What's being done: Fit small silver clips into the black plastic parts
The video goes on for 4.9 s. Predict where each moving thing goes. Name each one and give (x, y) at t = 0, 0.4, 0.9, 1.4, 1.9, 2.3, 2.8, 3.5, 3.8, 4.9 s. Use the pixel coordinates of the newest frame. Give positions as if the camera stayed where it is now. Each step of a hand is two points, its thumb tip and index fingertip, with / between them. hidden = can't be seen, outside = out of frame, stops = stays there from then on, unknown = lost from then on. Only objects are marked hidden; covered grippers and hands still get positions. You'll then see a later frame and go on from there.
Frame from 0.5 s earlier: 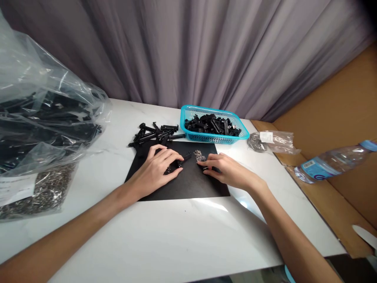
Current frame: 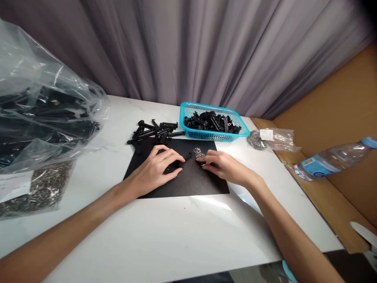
black plastic part: (186, 158) (186, 160) (183, 160) (186, 164) (182, 164) (179, 165) (176, 164) (176, 164) (178, 162) (184, 165)
thin metal pick tool: (204, 164) (206, 158) (204, 160) (203, 162) (192, 170) (197, 162) hidden hidden hidden (199, 155)
left hand: (180, 168)/(183, 163) (178, 167)/(185, 163) (180, 172)/(180, 170) (183, 176)/(181, 175) (184, 176)/(183, 157) (180, 167)/(181, 164) (180, 164)/(175, 168) (182, 165)/(184, 156) (182, 161)/(192, 157) (191, 183)/(188, 154)
right hand: (205, 166)/(196, 165) (204, 159)/(204, 161) (203, 162)/(201, 161) (197, 164)/(195, 166) (181, 174)/(184, 175) (189, 165)/(189, 166) (190, 161)/(192, 161) (191, 160)/(191, 160) (193, 158)/(194, 158) (196, 158)/(194, 154)

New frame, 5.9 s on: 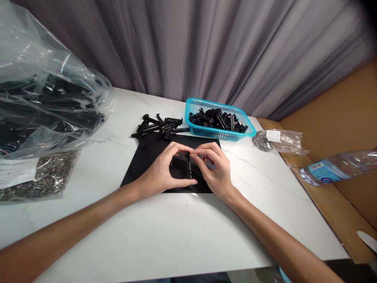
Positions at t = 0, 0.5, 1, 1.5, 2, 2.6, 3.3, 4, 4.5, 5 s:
left hand: (197, 180)/(193, 153) (197, 181)/(193, 156) (196, 181)/(194, 155) (196, 183)/(193, 153) (195, 180)/(189, 146) (191, 180)/(192, 151) (193, 185)/(196, 156) (196, 185)/(194, 162) stops
right hand: (195, 155)/(190, 155) (195, 158)/(189, 159) (195, 157)/(191, 159) (194, 159)/(190, 160) (194, 157)/(187, 156) (191, 156)/(193, 155) (191, 161)/(196, 160) (209, 143)/(204, 153) (196, 153)/(197, 158) (197, 154)/(196, 159)

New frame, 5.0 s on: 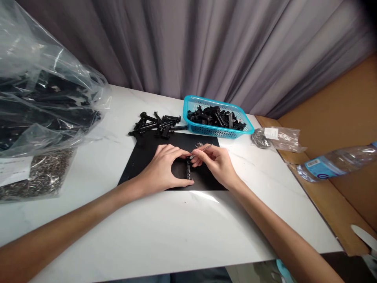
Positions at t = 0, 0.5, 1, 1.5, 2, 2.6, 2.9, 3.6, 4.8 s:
black plastic part: (188, 168) (189, 168) (174, 142) (169, 139) (169, 140) (171, 143) (174, 149) (179, 157) (180, 160)
thin metal pick tool: (194, 156) (191, 157) (183, 168) (176, 178) (178, 180) (184, 181) (190, 169) (196, 163) hidden
left hand: (194, 183)/(191, 159) (193, 183)/(190, 159) (182, 154)/(174, 133) (178, 149)/(169, 131) (178, 149)/(168, 132) (180, 152)/(170, 135) (180, 160)/(176, 140) (182, 167)/(186, 146) (181, 167)/(188, 149)
right hand: (195, 151)/(194, 157) (192, 153)/(192, 158) (201, 150)/(194, 159) (173, 175)/(169, 169) (173, 175)/(169, 171) (178, 176)/(173, 170) (190, 162)/(188, 164) (189, 161)/(187, 163) (184, 172)/(182, 175)

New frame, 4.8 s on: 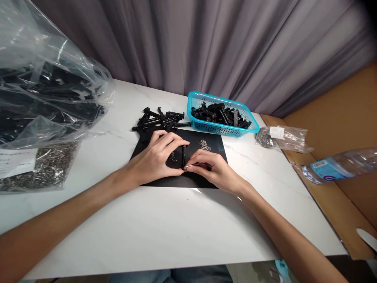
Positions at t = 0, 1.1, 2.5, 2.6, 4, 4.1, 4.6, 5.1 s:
black plastic part: hidden hidden hidden hidden hidden hidden (151, 129) (168, 132)
thin metal pick tool: hidden (202, 155) (202, 155) (205, 155) (179, 172) (179, 171) (181, 170) (186, 164)
left hand: (184, 163)/(191, 146) (188, 163)/(188, 140) (189, 161)/(188, 139) (188, 161)/(187, 139) (145, 130)/(140, 128) (146, 131)/(141, 129) (147, 133)/(146, 129) (172, 135)/(176, 129)
right hand: (187, 169)/(185, 172) (207, 142)/(199, 156) (209, 140)/(207, 151) (210, 139)/(206, 151) (179, 169)/(169, 163) (179, 170)/(171, 163) (181, 170)/(173, 163) (187, 162)/(179, 161)

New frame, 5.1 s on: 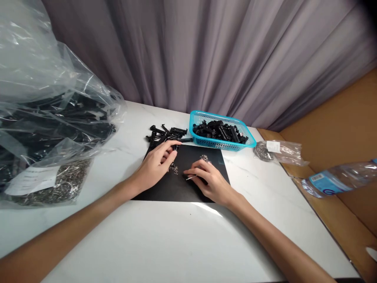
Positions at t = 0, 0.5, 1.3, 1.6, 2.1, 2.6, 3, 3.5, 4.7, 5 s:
black plastic part: (174, 149) (179, 156) (185, 165) (185, 165) (185, 165) (184, 164) (185, 162) (185, 163) (185, 172) (185, 168)
thin metal pick tool: (191, 178) (190, 178) (200, 171) (199, 170) hidden hidden hidden hidden hidden (198, 168)
left hand: (178, 151)/(182, 145) (186, 165)/(184, 144) (191, 177)/(192, 152) (191, 175)/(193, 153) (188, 173)/(193, 155) (186, 171)/(191, 153) (187, 169)/(190, 151) (185, 172)/(190, 154) (187, 176)/(193, 162) (186, 176)/(190, 158)
right hand: (192, 176)/(184, 175) (192, 175)/(189, 178) (190, 172)/(190, 173) (192, 173)/(189, 171) (187, 174)/(188, 176) (186, 173)/(186, 175) (187, 169)/(187, 172) (187, 174)/(187, 176) (185, 184)/(189, 182) (188, 176)/(190, 182)

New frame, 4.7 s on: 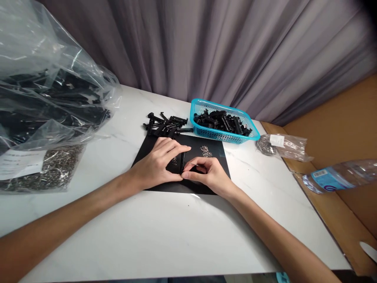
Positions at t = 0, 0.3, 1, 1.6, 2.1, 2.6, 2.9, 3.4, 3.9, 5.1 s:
thin metal pick tool: hidden (196, 159) (197, 164) (202, 168) (201, 167) (211, 154) (209, 162) (219, 151) (221, 153) (213, 159)
left hand: (185, 167)/(192, 152) (184, 167)/(189, 148) (188, 169)/(187, 148) (187, 168)/(185, 147) (189, 168)/(189, 147) (189, 169)/(188, 149) (190, 170)/(188, 149) (190, 173)/(189, 152) (190, 175)/(190, 154) (194, 184)/(192, 157)
right hand: (182, 175)/(186, 173) (185, 166)/(188, 173) (192, 164)/(188, 169) (189, 172)/(184, 172) (191, 172)/(187, 176) (213, 154)/(203, 153) (209, 157)/(202, 158) (210, 149)/(209, 148) (212, 151)/(211, 154) (206, 160)/(203, 160)

